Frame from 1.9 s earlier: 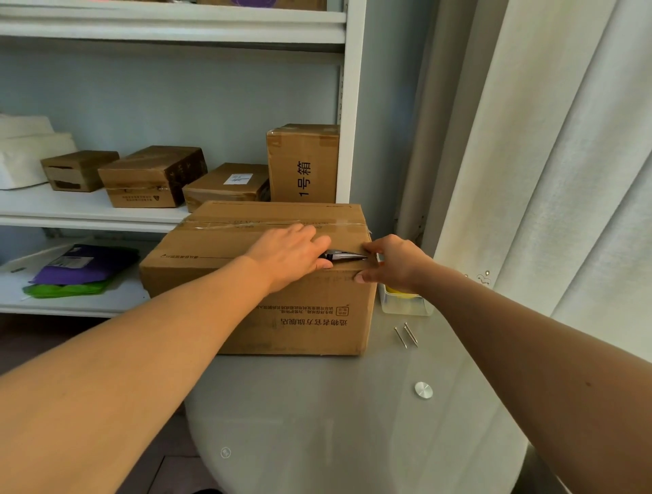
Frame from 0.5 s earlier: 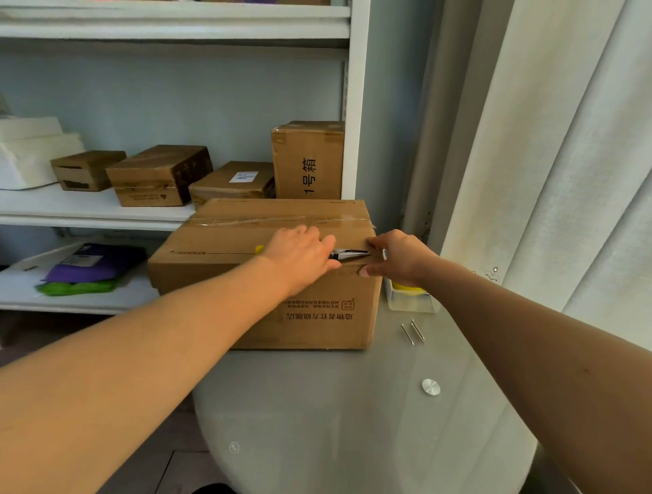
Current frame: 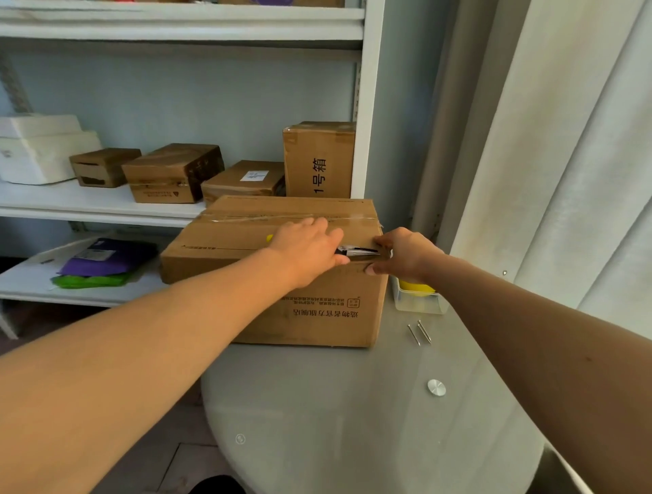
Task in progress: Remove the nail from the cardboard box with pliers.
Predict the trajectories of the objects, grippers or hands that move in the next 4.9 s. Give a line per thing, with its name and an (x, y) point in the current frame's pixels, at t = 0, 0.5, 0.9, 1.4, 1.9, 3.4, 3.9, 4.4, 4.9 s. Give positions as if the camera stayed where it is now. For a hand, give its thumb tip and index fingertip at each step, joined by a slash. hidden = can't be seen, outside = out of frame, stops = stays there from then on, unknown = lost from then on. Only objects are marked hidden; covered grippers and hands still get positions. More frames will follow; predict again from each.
yellow and black needle-nose pliers: (343, 252) (342, 244) (341, 242) (338, 239) (342, 244) (370, 207) (422, 256) (423, 261) (413, 269)
left hand: (351, 248)/(335, 228) (351, 248)/(348, 223) (350, 246)/(349, 221) (348, 242)/(347, 218) (348, 244)/(344, 224) (367, 186)/(385, 201) (359, 260)/(367, 236) stops
right hand: (365, 268)/(372, 246) (364, 268)/(373, 243) (365, 266)/(372, 244) (363, 265)/(369, 243) (362, 267)/(370, 244) (355, 215)/(360, 217) (410, 263)/(429, 253) (411, 265)/(426, 253) (408, 272)/(417, 264)

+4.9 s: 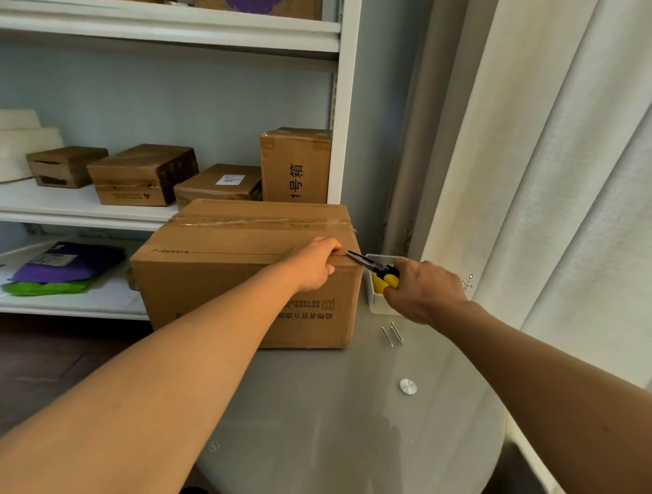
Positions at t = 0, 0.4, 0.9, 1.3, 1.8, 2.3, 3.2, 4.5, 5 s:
yellow and black needle-nose pliers: (385, 273) (391, 271) (384, 275) (394, 274) (385, 271) (378, 284) (379, 278) (385, 263) (426, 279)
silver nail: (346, 254) (346, 254) (346, 254) (346, 254) (346, 254) (347, 252) (346, 251) (349, 239) (386, 244)
left hand: (336, 265)/(343, 243) (335, 266)/(342, 244) (335, 265)/(342, 243) (334, 265)/(342, 244) (334, 263)/(342, 243) (332, 264)/(340, 242) (331, 264)/(338, 242) (343, 235)/(354, 223) (381, 248)/(385, 243)
right hand: (381, 276)/(390, 269) (388, 276)/(399, 266) (380, 283)/(386, 280) (393, 285)/(396, 265) (388, 280)/(388, 262) (379, 288)/(387, 282) (382, 284)/(385, 275) (381, 268)/(384, 259) (415, 288)/(417, 281)

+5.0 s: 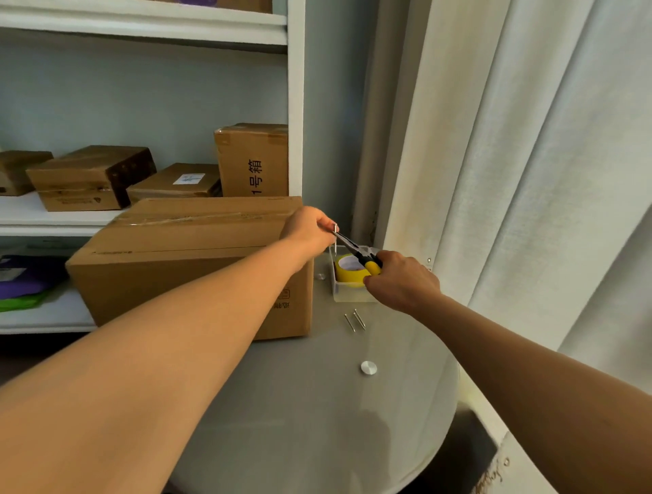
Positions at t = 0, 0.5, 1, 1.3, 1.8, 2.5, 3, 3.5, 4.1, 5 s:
large cardboard box: (199, 267) (199, 267) (199, 267) (199, 267) (199, 267) (199, 267) (204, 269) (213, 269) (215, 268) (218, 253)
yellow and black needle-nose pliers: (370, 261) (399, 274) (374, 300) (372, 302) (360, 307) (348, 331) (344, 341) stops
silver nail: (335, 231) (358, 271) (346, 326) (350, 332) (353, 333) hidden hidden hidden hidden hidden
left hand: (333, 236)/(337, 231) (356, 275)/(355, 271) (342, 325)/(339, 322) (344, 325)/(345, 318) (337, 283)/(345, 274) (271, 260)/(296, 225) (266, 260)/(296, 227) (205, 242)/(197, 218) (152, 243)/(82, 236) (167, 182)/(137, 170)
right hand: (366, 272)/(369, 266) (390, 289)/(399, 286) (362, 317)/(375, 318) (361, 320)/(374, 318) (349, 316)/(368, 317) (348, 334)/(372, 326) (308, 302)/(340, 286) (293, 269)/(303, 277) (302, 231)/(316, 249) (302, 187)/(314, 179)

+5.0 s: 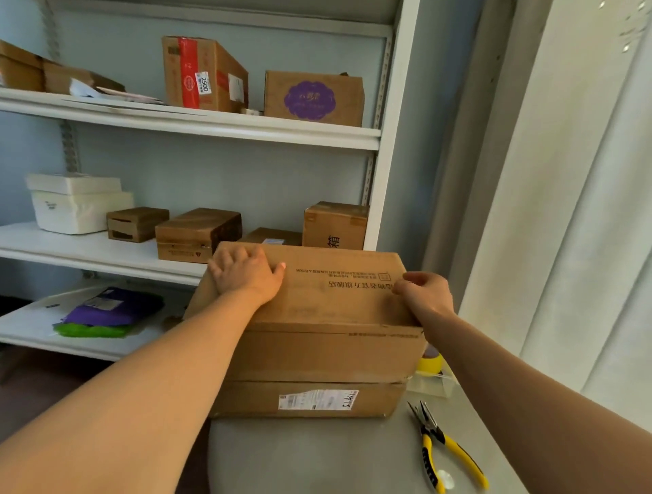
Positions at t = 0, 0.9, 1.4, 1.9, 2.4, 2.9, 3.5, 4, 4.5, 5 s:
large cardboard box: (309, 328) (304, 339) (303, 365) (298, 380) (293, 366) (297, 370) (317, 363) (308, 356) (303, 353) (303, 353)
yellow and black needle-nose pliers: (435, 436) (435, 436) (435, 436) (435, 436) (435, 436) (435, 436) (435, 436) (435, 436) (434, 438) (443, 362)
left hand: (281, 262)/(257, 249) (269, 316)/(194, 290) (273, 305)/(240, 287) (346, 327)/(330, 307) (362, 335)/(363, 311) (387, 373)/(385, 325) (358, 381)/(390, 333) (427, 388)/(423, 344) (426, 391)/(432, 336) (407, 389)/(418, 329)
right hand: (395, 280)/(403, 272) (364, 347)/(383, 348) (391, 317)/(396, 317) (387, 334)/(397, 331) (405, 333)/(405, 333) (403, 320)/(407, 306) (426, 355)/(426, 363) (426, 412)/(435, 402) (422, 449)/(439, 427) (430, 360)/(438, 363)

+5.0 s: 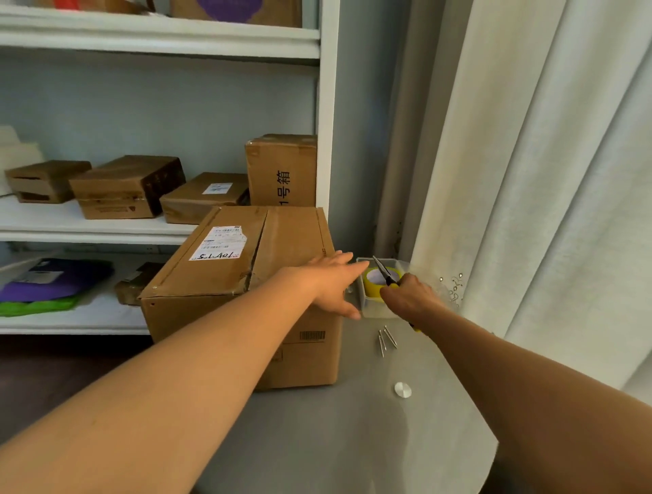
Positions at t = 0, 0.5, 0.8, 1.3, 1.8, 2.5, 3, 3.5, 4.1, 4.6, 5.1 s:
yellow and black needle-nose pliers: (392, 282) (370, 289) (385, 295) (386, 293) (385, 294) (383, 295) (380, 295) (381, 298) (381, 300) (383, 299) (376, 303)
left hand: (360, 314)/(370, 254) (342, 304)/(334, 257) (338, 297)/(340, 262) stops
right hand: (384, 284)/(394, 286) (366, 296)/(366, 285) (382, 300)/(377, 287) (375, 289)/(373, 280) (381, 288)/(374, 276) (375, 289)/(371, 279) (369, 290)/(373, 281) (371, 292)/(370, 278) (371, 290)/(370, 276) (369, 291)/(369, 276) (364, 293)/(368, 286)

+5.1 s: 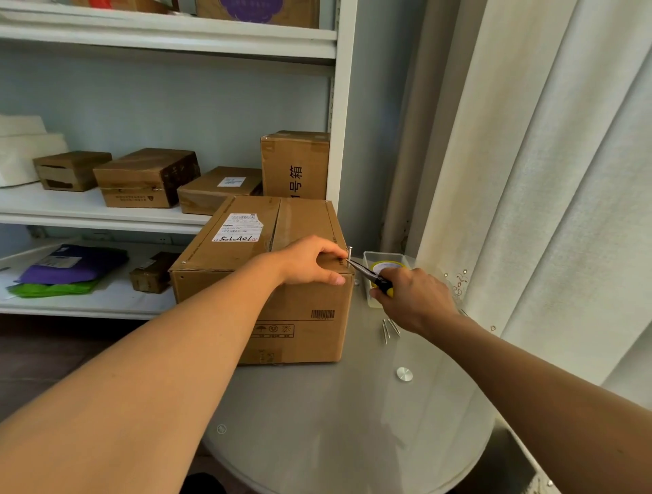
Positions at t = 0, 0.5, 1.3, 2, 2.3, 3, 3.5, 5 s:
large cardboard box: (263, 278) (263, 278) (263, 278) (263, 278) (263, 278) (242, 283) (248, 287) (253, 282)
yellow and black needle-nose pliers: (383, 284) (382, 272) (409, 333) (410, 333) (396, 291) (349, 246) (331, 223) (301, 243)
silver nail: (348, 257) (351, 244) (385, 319) (392, 322) (387, 327) stops
left hand: (348, 278)/(351, 251) (353, 275)/(355, 260) (396, 279)/(398, 271) (380, 316)/(381, 305) (373, 234)/(388, 214) (287, 295)/(295, 257) (309, 278)/(302, 242) (294, 275)/(285, 239)
right hand: (371, 278)/(375, 273) (368, 268)/(374, 265) (410, 337)/(415, 327) (416, 335)/(416, 327) (397, 295)/(404, 292) (343, 253)/(346, 251) (325, 233)/(330, 232) (353, 240)/(347, 240)

